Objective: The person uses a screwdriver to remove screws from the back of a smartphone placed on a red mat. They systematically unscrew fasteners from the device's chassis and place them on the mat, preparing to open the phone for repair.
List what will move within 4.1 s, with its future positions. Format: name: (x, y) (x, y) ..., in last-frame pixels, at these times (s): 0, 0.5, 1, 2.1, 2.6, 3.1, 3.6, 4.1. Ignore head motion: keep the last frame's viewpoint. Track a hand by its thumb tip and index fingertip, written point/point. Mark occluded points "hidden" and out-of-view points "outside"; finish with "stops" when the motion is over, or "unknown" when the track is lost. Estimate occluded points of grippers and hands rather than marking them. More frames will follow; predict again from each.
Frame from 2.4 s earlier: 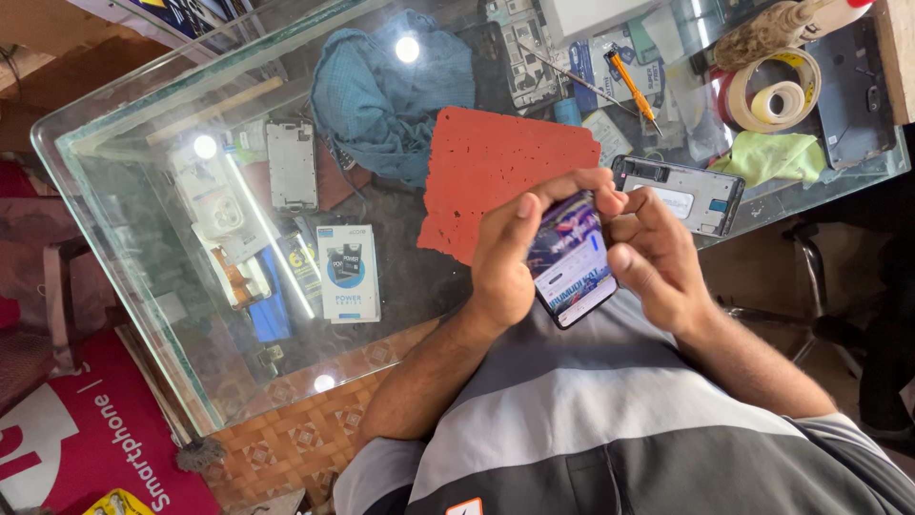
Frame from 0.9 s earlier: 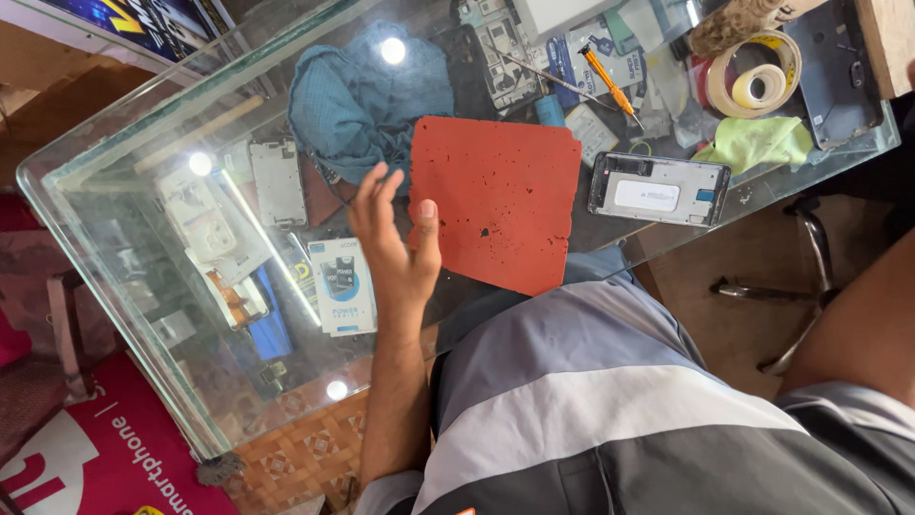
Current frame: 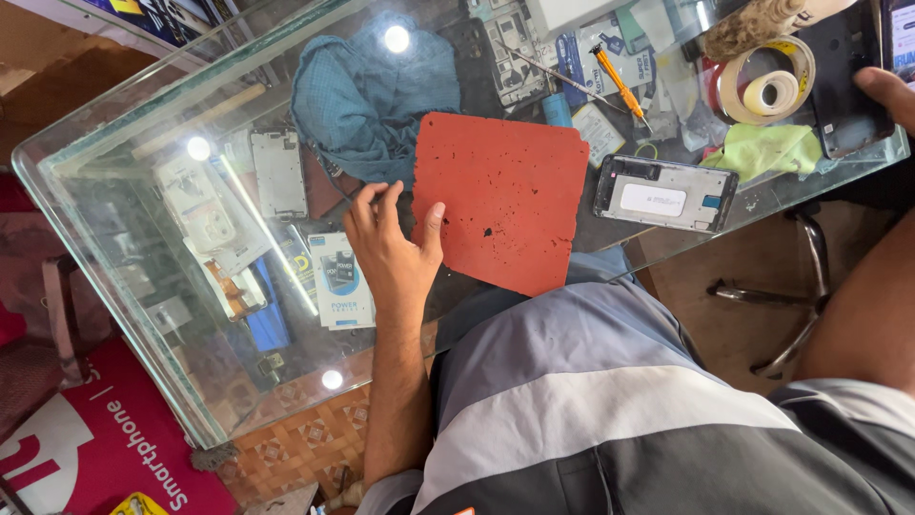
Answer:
opened phone with silver chassis and white label: (665, 195) (652, 193) (514, 220) (535, 182) (521, 174) stops
orange screwdriver: (620, 84) (620, 84) (620, 84) (645, 121) (523, 193) (504, 223) (495, 231) (495, 231)
red rubber mat: (500, 202) (482, 209) (475, 214) (518, 189) (504, 177) stops
left hand: (442, 204)/(399, 184) (438, 222)/(395, 209) (443, 235)/(395, 221) (524, 235)/(486, 162) (501, 225)/(455, 158) stops
right hand: (845, 65)/(836, 69) (646, 230)/(660, 143) (531, 247)/(512, 176) (625, 132)/(639, 115) (526, 203)/(556, 175) (512, 226)/(526, 230) (498, 240)/(503, 236) (499, 239)/(502, 231)

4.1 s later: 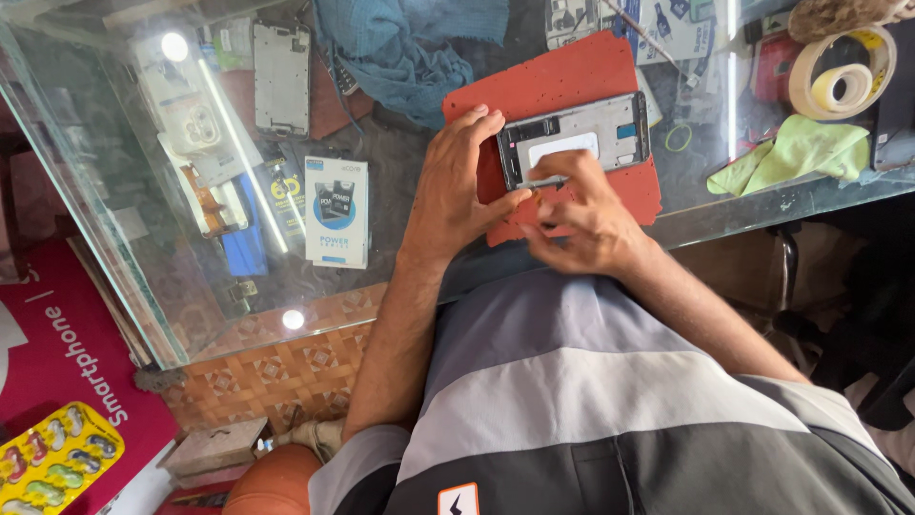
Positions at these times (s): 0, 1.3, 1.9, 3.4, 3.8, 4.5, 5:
orange screwdriver: (539, 200) (554, 185) (537, 197) (530, 165) (523, 162) (529, 163) (514, 180)
left hand: (529, 196)/(495, 118) (528, 199)/(496, 122) (530, 197)/(496, 121) (496, 181)/(490, 172) (497, 181)/(491, 172) (499, 181)/(492, 172) (496, 178)/(498, 163)
right hand: (534, 210)/(547, 201) (534, 190)/(556, 166) (542, 203)/(550, 191) (523, 175)/(549, 154) (506, 174)/(536, 146) (518, 175)/(548, 150) (513, 187)/(523, 174)

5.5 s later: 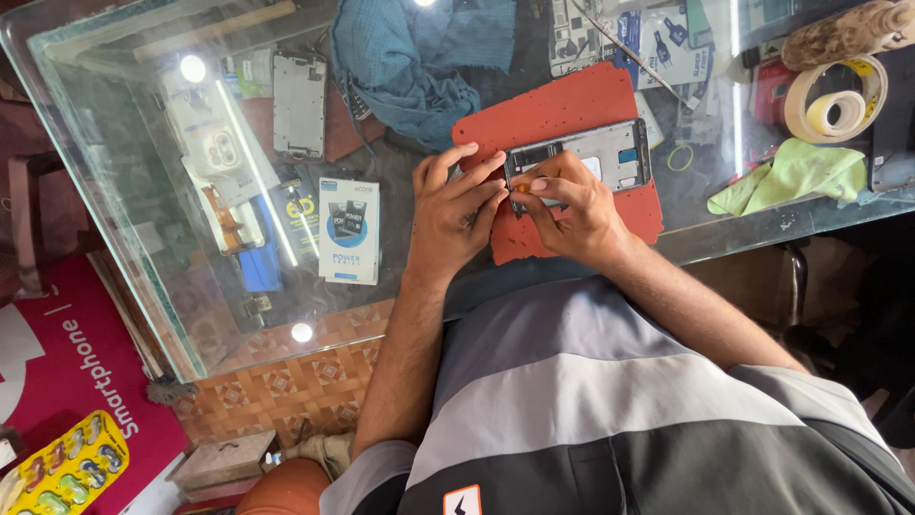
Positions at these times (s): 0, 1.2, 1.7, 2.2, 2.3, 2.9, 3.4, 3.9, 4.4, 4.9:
orange screwdriver: (523, 187) (532, 181) (516, 200) (516, 192) (520, 188) (546, 151) (537, 158) (525, 167) (526, 165) (516, 172)
right hand: (518, 194)/(539, 177) (522, 188)/(552, 164) (514, 207)/(513, 196) (521, 200)/(530, 182) (514, 200)/(529, 176) (537, 169)/(568, 136) (532, 170)/(552, 142) (526, 175)/(537, 150) (528, 170)/(545, 143) (514, 179)/(529, 158)

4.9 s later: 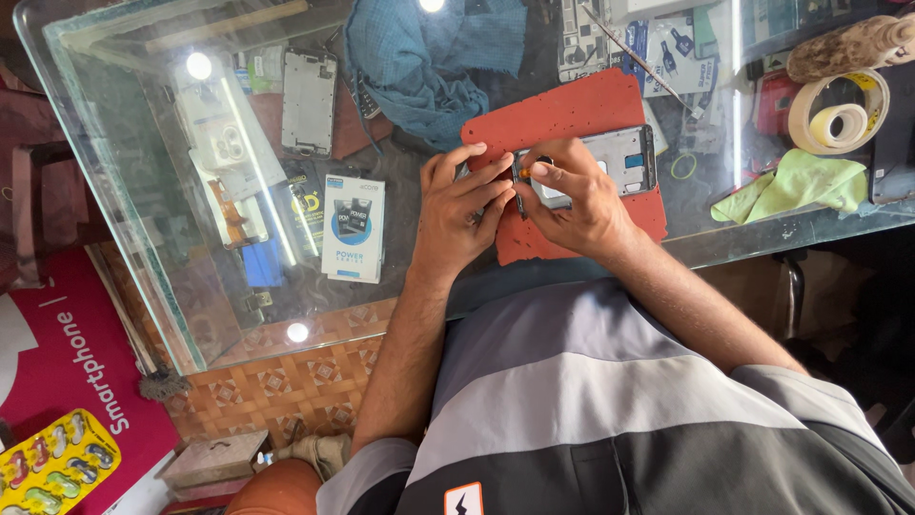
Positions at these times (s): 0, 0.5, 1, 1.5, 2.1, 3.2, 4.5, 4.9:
orange screwdriver: (526, 173) (522, 175) (522, 175) (518, 178) (518, 168) (570, 131) (521, 153) (517, 154)
left hand: (513, 193)/(509, 187) (515, 189)/(511, 182) (515, 191)/(510, 182) (513, 193)/(511, 186) (515, 189)/(507, 181) (507, 168)/(505, 160) (490, 169)/(489, 133) (542, 211)/(483, 145)
right hand: (523, 180)/(540, 160) (530, 178)/(527, 172) (519, 182)/(528, 171) (520, 186)/(526, 177) (534, 176)/(540, 164) (554, 146)/(599, 111) (515, 163)/(528, 142) (518, 163)/(525, 146)

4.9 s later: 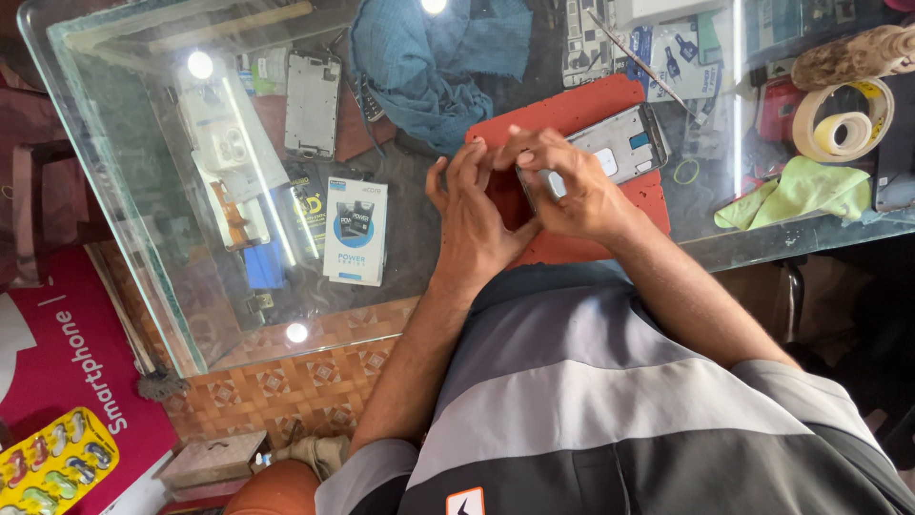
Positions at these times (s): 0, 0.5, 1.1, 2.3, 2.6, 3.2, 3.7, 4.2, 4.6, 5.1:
opened phone with silver chassis and white label: (593, 159) (596, 158) (592, 169) (581, 180) (581, 180) (581, 174) (579, 178) stops
orange screwdriver: (520, 160) (523, 152) (520, 156) (591, 149) (564, 148) (524, 159) (522, 163) (524, 158) (536, 149) (541, 148)
left hand: (544, 217)/(487, 151) (545, 215)/(504, 150) (547, 219)/(492, 139) (488, 159)/(483, 156) (483, 160)/(485, 147) (547, 233)/(491, 160) (544, 234)/(482, 162) (539, 236)/(483, 163) (540, 238)/(483, 163) (530, 215)/(502, 168)
right hand: (521, 170)/(529, 153) (517, 161)/(531, 141) (532, 169)/(535, 145) (569, 163)/(626, 125) (546, 165)/(591, 132) (521, 166)/(534, 147) (526, 171)/(535, 156) (523, 176)/(531, 148) (526, 165)/(535, 134) (540, 162)/(559, 126)

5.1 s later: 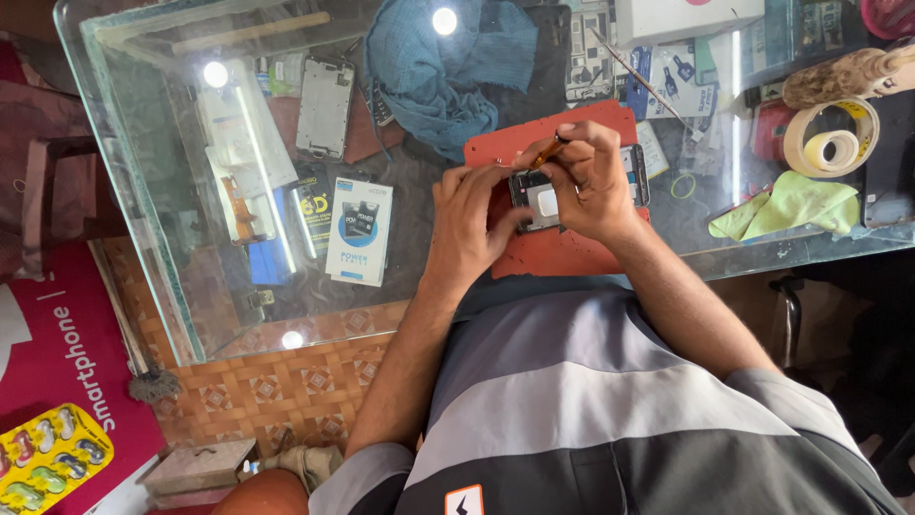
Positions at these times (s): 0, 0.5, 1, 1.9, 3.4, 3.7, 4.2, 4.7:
orange screwdriver: (546, 153) (573, 192) (565, 201) (531, 207) (553, 193) (545, 197) (529, 212) (524, 213)
left hand: (533, 218)/(507, 171) (504, 171)/(498, 163) (486, 162)/(492, 137) (524, 236)/(499, 165) (541, 239)/(493, 156) (541, 237)/(494, 158) stops
right hand: (544, 167)/(564, 132) (563, 204)/(603, 174) (553, 213)/(590, 192) (522, 216)/(538, 200) (551, 204)/(576, 182) (540, 208)/(558, 189) (533, 214)/(539, 210) (530, 219)/(528, 212)

